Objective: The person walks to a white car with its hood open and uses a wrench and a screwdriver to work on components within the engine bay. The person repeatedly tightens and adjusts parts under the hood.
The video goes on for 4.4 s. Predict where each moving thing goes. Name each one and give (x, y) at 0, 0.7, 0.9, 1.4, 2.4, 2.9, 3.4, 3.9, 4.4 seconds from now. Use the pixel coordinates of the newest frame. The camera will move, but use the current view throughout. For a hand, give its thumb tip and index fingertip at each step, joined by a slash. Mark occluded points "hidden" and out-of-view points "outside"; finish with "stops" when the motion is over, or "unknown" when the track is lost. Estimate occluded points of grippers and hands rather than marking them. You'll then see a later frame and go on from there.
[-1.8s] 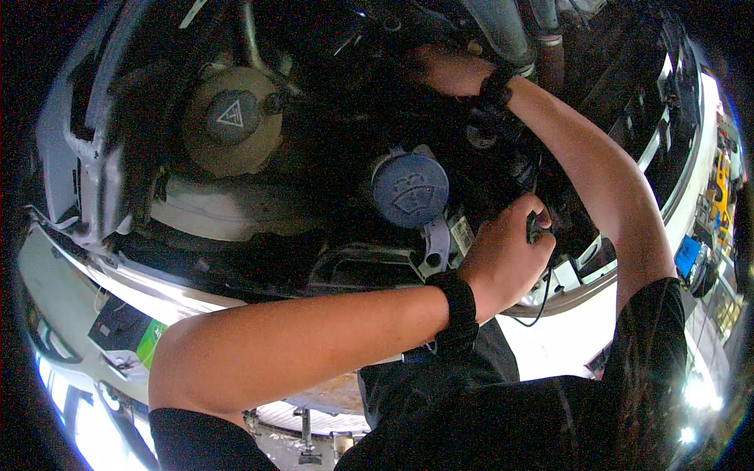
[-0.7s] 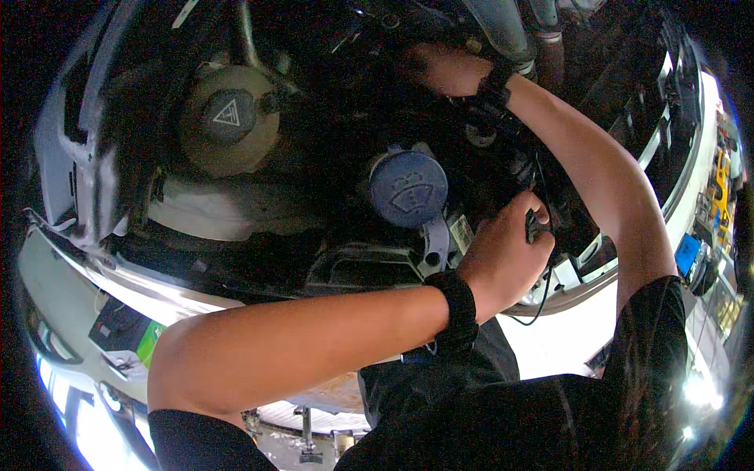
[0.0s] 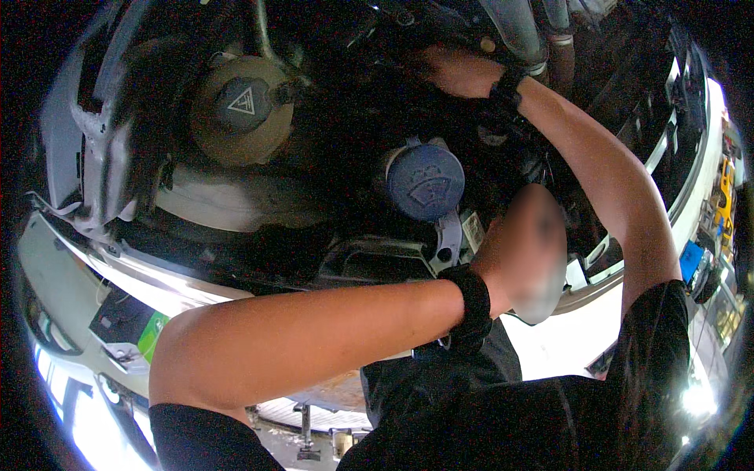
silver combination wrench: (413, 67) (415, 63) (411, 82) (414, 67) (413, 76) (407, 81) (409, 82) (404, 79) (406, 69)

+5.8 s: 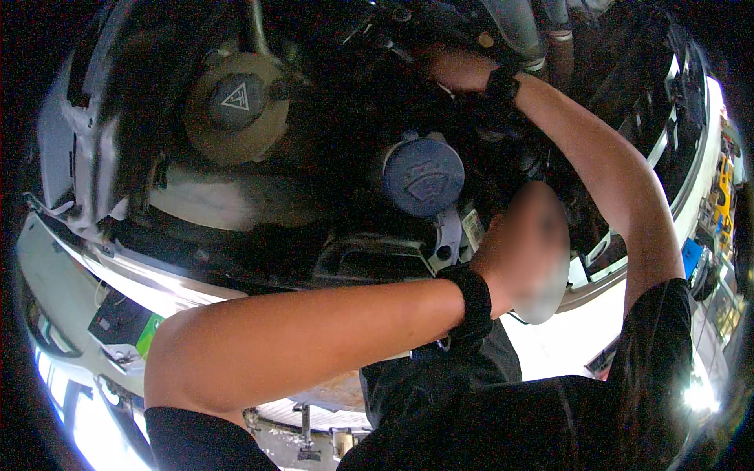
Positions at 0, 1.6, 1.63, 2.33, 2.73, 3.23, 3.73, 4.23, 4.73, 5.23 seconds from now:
silver combination wrench: (419, 67) (417, 63) (416, 68) (416, 62) (418, 60) (447, 58) (432, 64) (421, 72) stops
right hand: (427, 68)/(411, 63) (425, 71)/(416, 62) (422, 71)/(412, 63) (422, 71)/(411, 66) (416, 63)/(407, 57) (444, 67)/(428, 60) (433, 70)/(425, 66) (425, 70)/(421, 71) (421, 72)/(407, 63) (423, 67)/(407, 59)

